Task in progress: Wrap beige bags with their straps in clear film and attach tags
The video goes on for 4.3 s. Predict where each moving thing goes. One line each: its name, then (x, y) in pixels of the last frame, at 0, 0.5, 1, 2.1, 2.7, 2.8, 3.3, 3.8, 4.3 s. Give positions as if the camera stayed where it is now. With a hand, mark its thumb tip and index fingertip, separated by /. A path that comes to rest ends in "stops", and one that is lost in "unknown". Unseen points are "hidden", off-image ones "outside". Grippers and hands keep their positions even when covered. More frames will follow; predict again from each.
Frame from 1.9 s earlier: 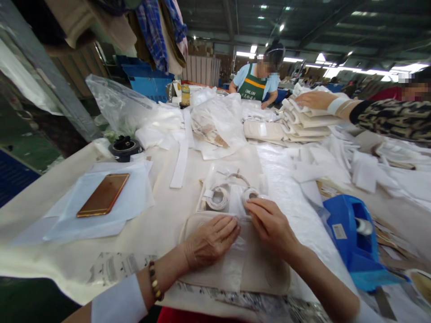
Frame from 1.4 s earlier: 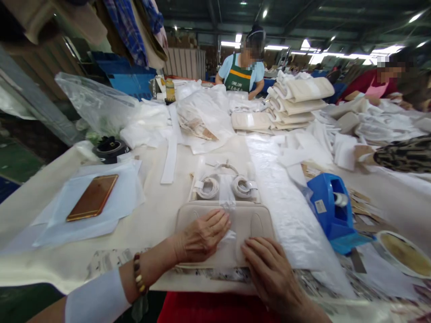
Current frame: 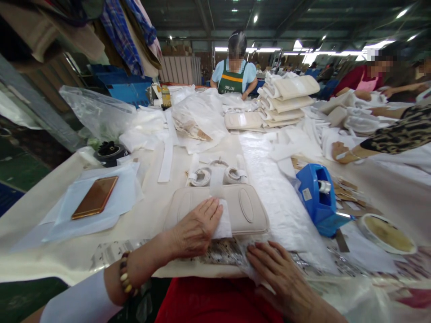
clear film strip: (224, 223) (223, 220) (222, 234) (223, 197) (220, 192) (220, 192) (218, 196) (218, 205) (218, 206)
left hand: (207, 232)/(223, 209) (212, 228)/(225, 207) (218, 240)/(225, 217) (220, 227)/(226, 215) (220, 228)/(226, 217) (219, 229)/(225, 216) (218, 232)/(224, 226) (217, 233)/(223, 233) (210, 234)/(222, 224)
right hand: (259, 280)/(249, 258) (219, 288)/(207, 281) (213, 284)/(212, 293) (220, 170)/(219, 176) (215, 170)/(215, 175) (214, 169)/(213, 174) (229, 222)/(213, 213) (227, 245)/(215, 222) (229, 240)/(219, 220)

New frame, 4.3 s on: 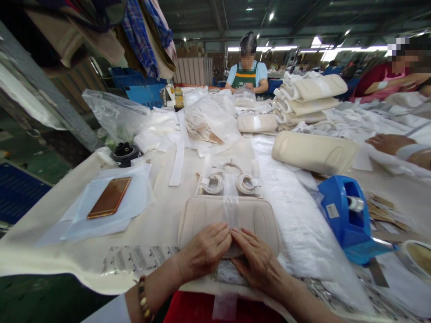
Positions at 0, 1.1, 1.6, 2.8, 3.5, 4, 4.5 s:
clear film strip: (230, 217) (230, 234) (229, 239) (228, 226) (229, 219) stops
left hand: (221, 248)/(234, 238) (230, 226)/(235, 209) (227, 245)/(233, 210) (223, 232)/(235, 214) (216, 233)/(228, 221) (224, 244)/(233, 235) (220, 246)/(233, 230)
right hand: (241, 257)/(232, 235) (235, 285)/(223, 282) (230, 288)/(221, 288) (231, 220)/(231, 227) (234, 219)/(234, 227) (234, 215)/(234, 222) (280, 210)/(285, 202)

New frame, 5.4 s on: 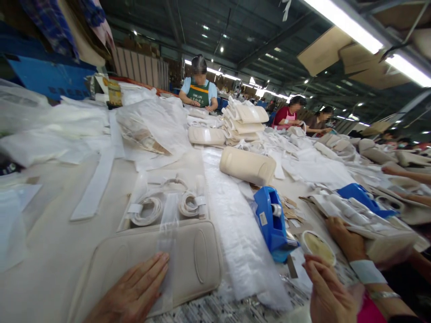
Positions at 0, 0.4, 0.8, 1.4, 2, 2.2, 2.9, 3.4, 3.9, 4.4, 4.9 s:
beige bag with coiled straps: (156, 265) (155, 264) (162, 261) (163, 262) (160, 259) (153, 265) (156, 266) (154, 265) (159, 262) (165, 261) (160, 263)
left hand: (149, 289)/(168, 268) (149, 288)/(169, 268) (152, 294)/(171, 265) (158, 301)/(171, 266) (152, 290)/(164, 265) (152, 292)/(169, 269) (152, 292)/(168, 271) (154, 293)/(168, 270) (161, 296)/(168, 270) (162, 298)/(167, 283) (162, 297)/(163, 291)
right hand: (302, 258)/(300, 260) (290, 273)/(289, 279) unknown

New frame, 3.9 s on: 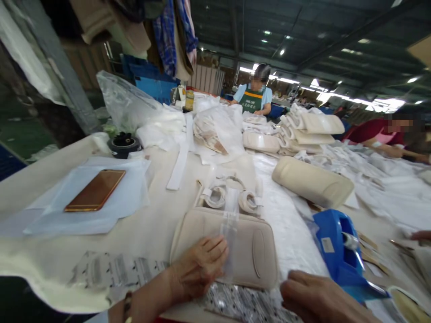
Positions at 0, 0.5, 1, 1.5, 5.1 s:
beige bag with coiled straps: (226, 242) (228, 244) (227, 243) (227, 238) (237, 230)
clear film strip: (229, 236) (232, 240) (230, 237) (228, 227) hidden
left hand: (226, 270)/(232, 252) (224, 273)/(228, 263) (225, 272)/(225, 267) (186, 242)/(181, 221) (214, 240)/(214, 243)
right hand: (276, 285)/(280, 304) (230, 222)/(229, 228) (235, 232)/(225, 229) (227, 255)/(217, 247) (236, 244)/(240, 260)

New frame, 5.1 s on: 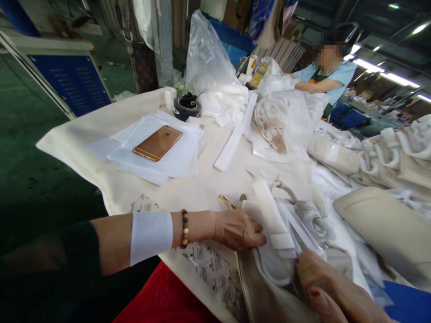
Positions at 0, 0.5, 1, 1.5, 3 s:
beige bag with coiled straps: (296, 256) (294, 254) (295, 254) (295, 259) (244, 235)
left hand: (250, 242)/(248, 244) (254, 226)/(256, 226) (256, 257)/(262, 236) (265, 244)/(258, 244) unknown
right hand: (310, 285)/(314, 310) (279, 267)/(281, 269) (292, 267)/(282, 262) (275, 268)/(268, 260) (274, 288)/(292, 264)

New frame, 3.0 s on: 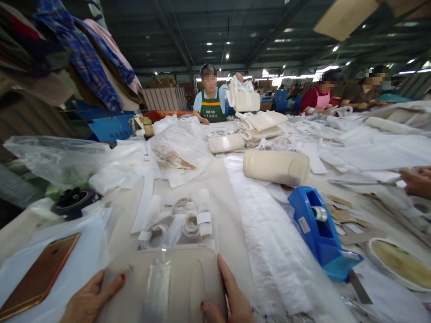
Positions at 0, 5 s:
beige bag with coiled straps: (164, 283) (180, 275)
clear film strip: (160, 274) (168, 260)
right hand: (212, 298)/(220, 259) (317, 176)/(314, 167)

